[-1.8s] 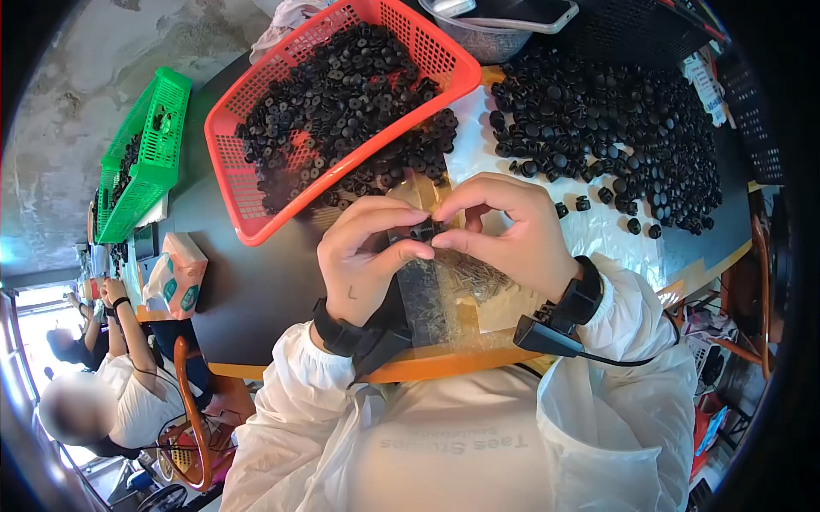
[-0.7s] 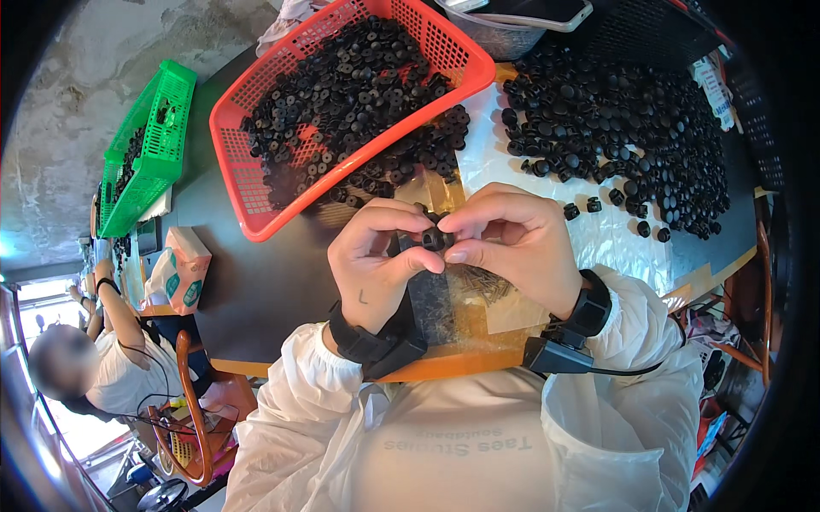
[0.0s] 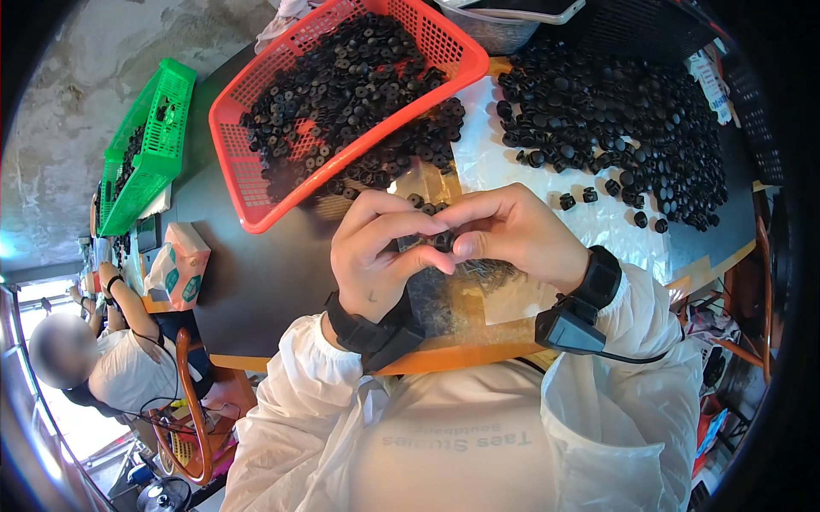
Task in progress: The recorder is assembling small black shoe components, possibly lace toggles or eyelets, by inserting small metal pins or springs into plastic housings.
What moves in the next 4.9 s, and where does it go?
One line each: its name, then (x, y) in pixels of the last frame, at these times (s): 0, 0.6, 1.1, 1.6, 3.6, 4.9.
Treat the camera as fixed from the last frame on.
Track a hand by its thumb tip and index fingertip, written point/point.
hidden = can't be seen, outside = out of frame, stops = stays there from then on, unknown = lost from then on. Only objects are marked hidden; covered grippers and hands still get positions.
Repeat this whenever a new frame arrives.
left hand: (455, 265)/(434, 219) (460, 273)/(442, 227) (387, 213)/(385, 198) (423, 246)/(428, 237) (446, 252)/(443, 237) (346, 223)/(334, 194)
right hand: (452, 252)/(427, 222) (460, 244)/(439, 231) (544, 125)/(534, 100) (582, 104)/(571, 83) (463, 262)/(444, 235) (476, 206)/(466, 188)

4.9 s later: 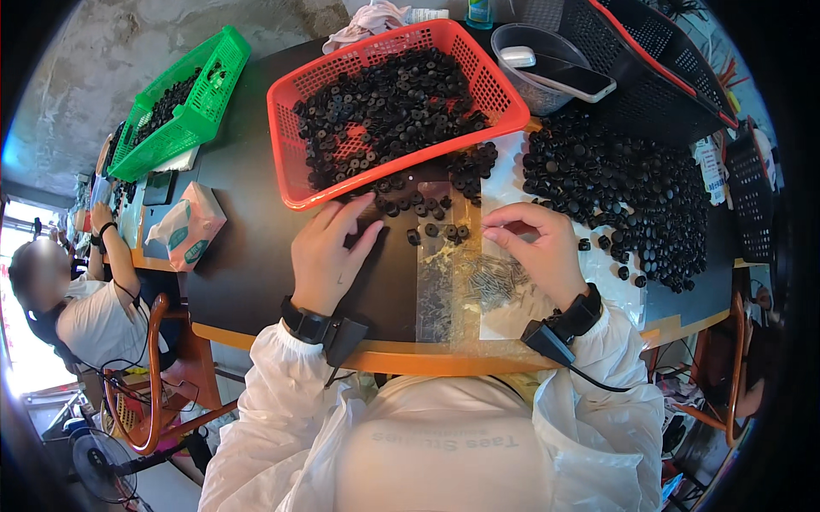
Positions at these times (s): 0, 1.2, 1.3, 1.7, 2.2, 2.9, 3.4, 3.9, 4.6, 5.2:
black plastic disc: hidden hidden hidden hidden hidden (449, 244) (446, 249) (447, 255) (450, 256) (467, 260)
black plastic disc: (414, 237) (420, 230) (421, 230) (456, 243) (453, 249) (474, 237) (461, 250) (457, 255) (458, 256) (477, 257)
left hand: (370, 226)/(369, 196) (419, 240)/(420, 220) (421, 241)/(422, 221) (445, 254)/(448, 233) (442, 254)/(450, 239) (458, 262)/(457, 221) (447, 261)/(441, 234) (446, 262)/(444, 238) (449, 262)/(447, 239) (467, 272)/(462, 244)
right hand: (491, 234)/(485, 218) (483, 241)/(476, 221) (482, 241)/(479, 224) (476, 247)/(472, 235) (474, 255)/(471, 241) (478, 248)/(475, 215) (468, 262)/(467, 239) (469, 264)/(470, 243) (467, 266)/(469, 244) (475, 270)/(476, 249)

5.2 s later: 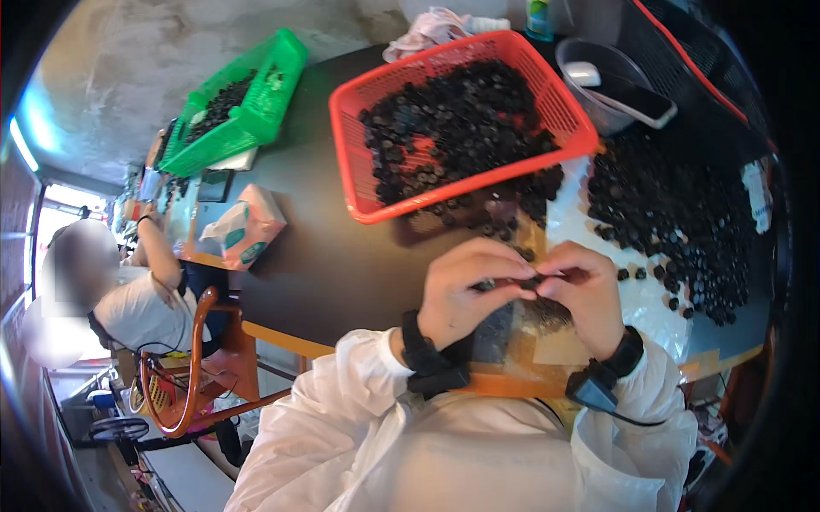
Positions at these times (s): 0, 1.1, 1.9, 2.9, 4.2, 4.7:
black plastic disc: (528, 283) (514, 275) (517, 282) (523, 289) (521, 306) hidden
black plastic disc: (537, 280) (523, 277) (525, 283) (529, 292) (527, 305) hidden
left hand: (526, 294)/(525, 268) (510, 288)/(506, 262) (513, 289)/(512, 267) (520, 304)/(522, 271) (518, 319)/(527, 289) (465, 313)/(467, 282)
right hand: (535, 293)/(537, 272) (533, 292)/(526, 265) (529, 290)/(533, 276) (535, 285)/(508, 282) (522, 311)/(520, 299) (649, 209)/(653, 192)

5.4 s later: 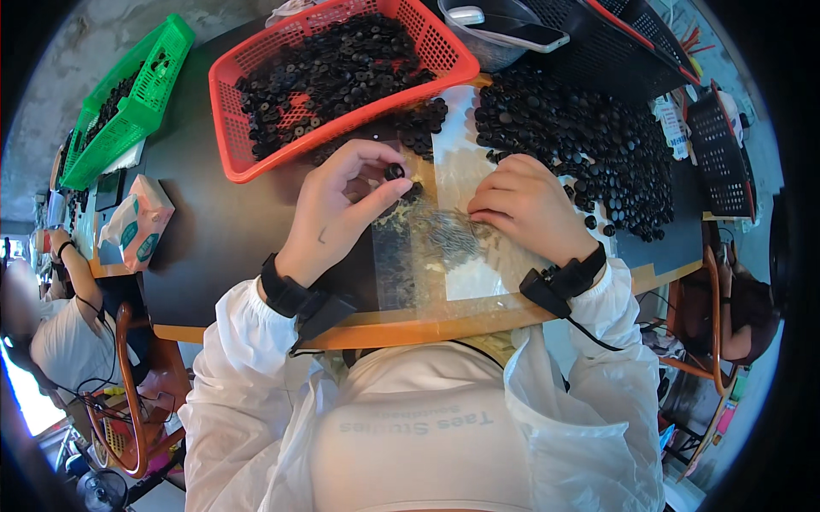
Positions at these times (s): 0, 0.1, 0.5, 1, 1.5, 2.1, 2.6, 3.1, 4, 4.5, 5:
black plastic disc: hidden hidden hidden hidden (421, 202) (427, 207) (430, 210) (385, 167) (407, 191) stops
left hand: (401, 191)/(399, 164) (392, 184)/(396, 161) (391, 198)/(400, 176) (405, 209)/(407, 187) (415, 212)/(414, 193) (420, 219)/(412, 200) (425, 225)/(416, 206) (379, 182)/(375, 162) (402, 207)/(403, 181) stops
right hand: (483, 219)/(482, 209) (481, 218)/(479, 208) (461, 210)/(455, 200) (452, 204)/(451, 195) (443, 207)/(445, 197) (450, 213)/(446, 202) (447, 209)/(443, 194) (458, 208)/(452, 190) (459, 203)/(452, 185) (472, 192)/(464, 175) (471, 201)/(470, 188)

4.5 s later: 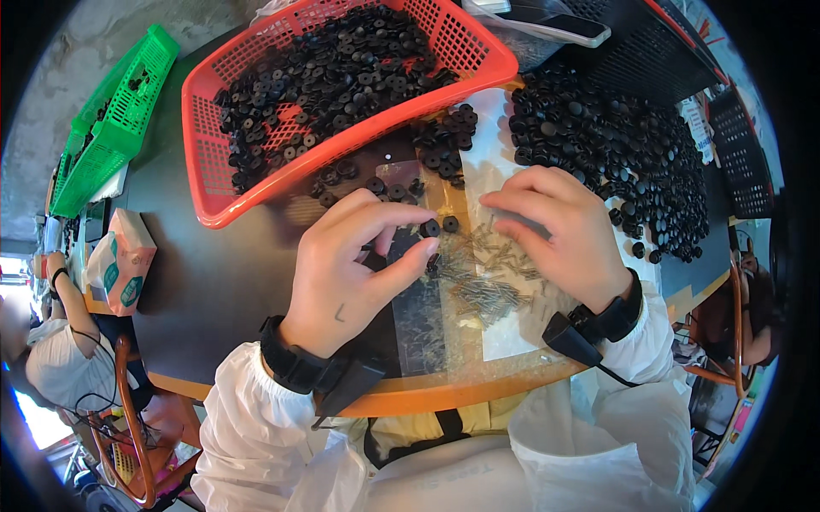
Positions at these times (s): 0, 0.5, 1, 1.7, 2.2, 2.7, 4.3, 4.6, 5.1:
black plastic disc: hidden hidden hidden hidden (406, 257) (422, 243) (449, 256) (451, 256) (461, 277)
black plastic disc: (429, 229) (432, 232) (457, 254) (472, 272) (506, 219) (485, 243) (469, 257) (466, 259) (474, 282)
small metal pin: hidden hidden (481, 239) (496, 224) (508, 212) (472, 243) hidden hidden hidden
left hand: (424, 250)/(425, 218) (428, 251)/(429, 220) (445, 271)/(446, 236) (463, 288)/(459, 256) (415, 259)/(444, 193) (415, 239)/(433, 220) (447, 279)/(444, 235) (444, 274)/(440, 234) (452, 288)/(458, 253)
right hand: (510, 224)/(501, 203) (508, 234)/(508, 219) (500, 256)/(497, 239) (488, 276)/(481, 255) (500, 241)/(491, 201) (482, 264)/(482, 217) (475, 276)/(471, 234) (475, 278)/(468, 239) (475, 296)/(453, 233)

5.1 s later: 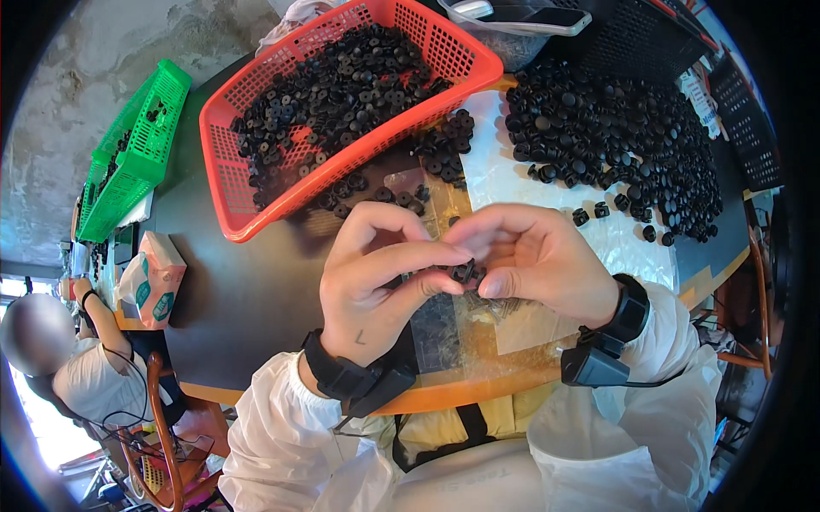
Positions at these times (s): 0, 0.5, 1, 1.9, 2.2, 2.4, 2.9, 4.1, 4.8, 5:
black plastic disc: (463, 271) (469, 291) hidden hidden hidden hidden hidden hidden hidden hidden
black plastic disc: (455, 223) (455, 223) (455, 223) (471, 199) (482, 197) (482, 203) (478, 236) (473, 236) (473, 242) (468, 258)
left hand: (457, 283)/(457, 248) (457, 291)/(475, 270) (451, 284)/(464, 261) (432, 268)/(435, 250) (434, 267)/(440, 248) (432, 275)/(437, 261) (435, 254)/(440, 232) (435, 245)/(439, 227) (434, 263)/(447, 236) (443, 270)/(451, 248)
right hand: (477, 288)/(452, 230) (478, 300)/(453, 270) (482, 286)/(460, 258) (483, 216)/(474, 190) (490, 211)/(481, 184) (490, 216)/(483, 188) (474, 253)/(471, 227) (473, 257)/(482, 223) (478, 256)/(476, 227) (472, 272)/(469, 245)

